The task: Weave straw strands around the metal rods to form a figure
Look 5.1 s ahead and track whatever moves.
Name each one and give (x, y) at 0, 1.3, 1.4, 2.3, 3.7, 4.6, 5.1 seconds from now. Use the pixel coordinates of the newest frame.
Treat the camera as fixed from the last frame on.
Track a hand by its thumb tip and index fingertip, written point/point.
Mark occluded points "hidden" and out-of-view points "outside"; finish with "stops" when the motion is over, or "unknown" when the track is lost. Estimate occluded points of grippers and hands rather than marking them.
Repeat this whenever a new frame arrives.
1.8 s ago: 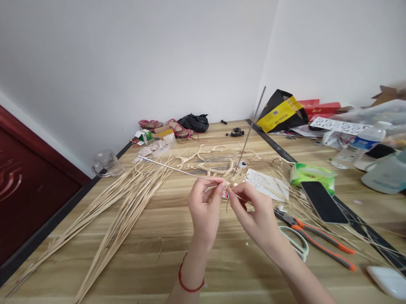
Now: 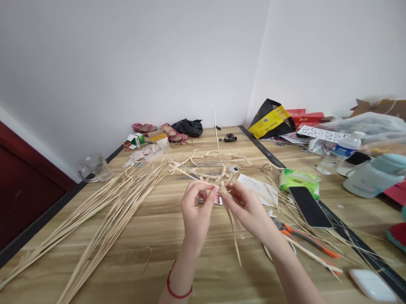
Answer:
woven straw figure on metal rods: (222, 187) (226, 189) (226, 189) (221, 192) (234, 185) (229, 195) (233, 194)
left hand: (216, 189)/(215, 190) (221, 207)/(228, 201) (221, 207)/(226, 201) (212, 193)/(213, 189) (225, 207)/(232, 205) (215, 195)/(222, 210) (228, 202)/(228, 211)
right hand: (220, 194)/(223, 196) (225, 193)/(224, 194) (224, 192)/(224, 194) (217, 198)/(216, 196) (229, 188)/(230, 186) (227, 199)/(226, 198) (230, 198)/(228, 195)

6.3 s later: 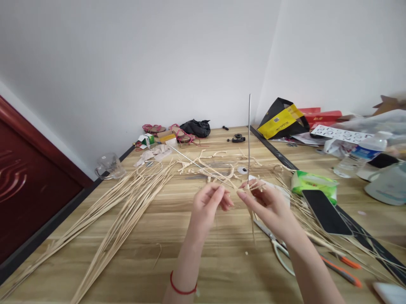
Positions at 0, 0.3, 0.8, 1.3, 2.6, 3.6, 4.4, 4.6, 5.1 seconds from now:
woven straw figure on metal rods: (246, 188) (245, 189) (242, 191) (242, 190) (242, 193) (238, 192) stops
left hand: (226, 188)/(229, 195) (228, 192)/(228, 188) (229, 195)/(233, 190) (230, 193)/(231, 189) (222, 197)/(211, 198) (226, 195)/(223, 193) (227, 194)/(222, 187) (227, 193)/(223, 187) (224, 190)/(224, 190)
right hand: (239, 194)/(239, 194) (237, 194)/(238, 194) (236, 195)/(237, 195) (236, 195)/(238, 194) (234, 198)/(236, 197) (233, 198)/(234, 198) (231, 197)/(230, 197) stops

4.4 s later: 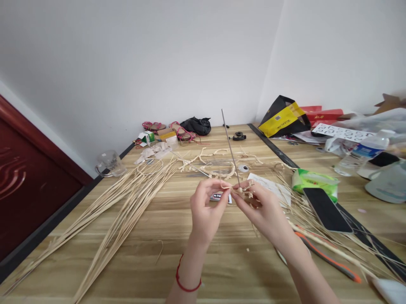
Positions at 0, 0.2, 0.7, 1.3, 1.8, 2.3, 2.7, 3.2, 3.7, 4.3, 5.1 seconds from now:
woven straw figure on metal rods: (240, 190) (240, 190) (239, 191) (239, 190) (235, 189) (232, 191) (232, 193) (234, 192) (240, 193) stops
left hand: (230, 192)/(225, 184) (230, 191)/(226, 184) (227, 188)/(228, 187) (225, 188)/(219, 188) (221, 186)/(207, 188) (218, 187)/(221, 187) (220, 188)/(223, 188) (222, 189)/(221, 186) (227, 195)/(225, 192) (224, 191)/(224, 189) (220, 186)/(217, 186)
right hand: (234, 194)/(233, 194) (234, 193)/(234, 193) (232, 195)/(233, 195) (232, 194)/(232, 193) (231, 194)/(228, 186) (226, 195)/(229, 188) (225, 195)/(227, 194) (226, 195)/(226, 197) (230, 195)/(231, 198) stops

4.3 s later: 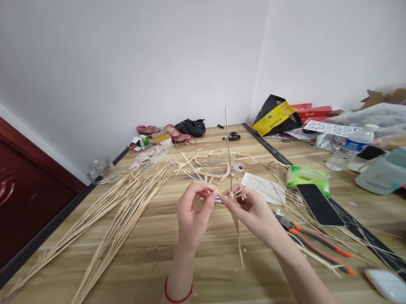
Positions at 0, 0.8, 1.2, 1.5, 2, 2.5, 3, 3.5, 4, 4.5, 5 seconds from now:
woven straw figure on metal rods: (231, 195) (230, 194) (230, 194) (229, 192) (243, 184) (244, 185) (235, 190) (237, 188) (233, 189) stops
left hand: (215, 193)/(215, 191) (212, 189)/(208, 189) (212, 190)/(209, 190) (216, 190)/(212, 186) (226, 198)/(231, 194) (216, 190)/(218, 189) (224, 192)/(226, 191) (227, 190)/(225, 186) (222, 188)/(223, 187) (221, 186)/(218, 187) (220, 187)/(215, 187)
right hand: (222, 198)/(223, 200) (221, 197)/(223, 198) (221, 197)/(223, 198) (221, 196)/(223, 197) (235, 185)/(237, 185) (238, 186)/(241, 186) (226, 193)/(229, 194) (228, 191)/(230, 191) (224, 193)/(228, 189) (220, 192)/(228, 193) (221, 193)/(228, 194)

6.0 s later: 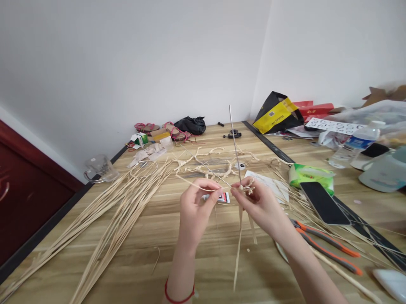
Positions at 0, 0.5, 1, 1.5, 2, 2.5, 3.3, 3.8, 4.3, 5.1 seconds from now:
woven straw figure on metal rods: (241, 187) (237, 191) (243, 186) (243, 187) (252, 183) (251, 183) (251, 184) (237, 191) (235, 191) (233, 190)
left hand: (223, 191)/(219, 192) (216, 189)/(212, 193) (212, 184)/(211, 184) (211, 184)/(212, 183) (215, 187)/(215, 186) (214, 187)/(214, 187) (214, 187)/(214, 187) (227, 192)/(230, 192) (226, 190)/(222, 194) (223, 189)/(223, 189)
right hand: (232, 190)/(236, 192) (228, 193)/(232, 195) (233, 189)/(237, 191) (232, 188)/(238, 190) (240, 185)/(243, 182) (239, 185)/(244, 183) (239, 186)/(242, 184) (228, 196)/(232, 193) (226, 195)/(229, 194) (224, 194)/(227, 195)

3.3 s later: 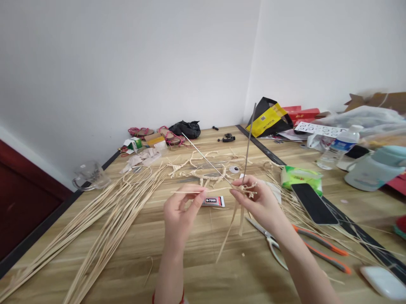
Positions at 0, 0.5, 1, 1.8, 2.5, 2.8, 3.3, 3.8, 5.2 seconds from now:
woven straw figure on metal rods: (242, 187) (229, 194) (227, 195) stops
left hand: (206, 192)/(206, 192) (219, 196)/(223, 196) (218, 194)/(214, 198) (215, 193)/(216, 194) (215, 192)/(214, 192) (215, 192)/(213, 192) (214, 192)/(213, 192) (214, 193)/(212, 193) (214, 193)/(211, 196)
right hand: (231, 190)/(234, 187) (221, 200)/(224, 197) (219, 199)/(222, 198) (216, 198)/(220, 199) (216, 198)/(219, 200) stops

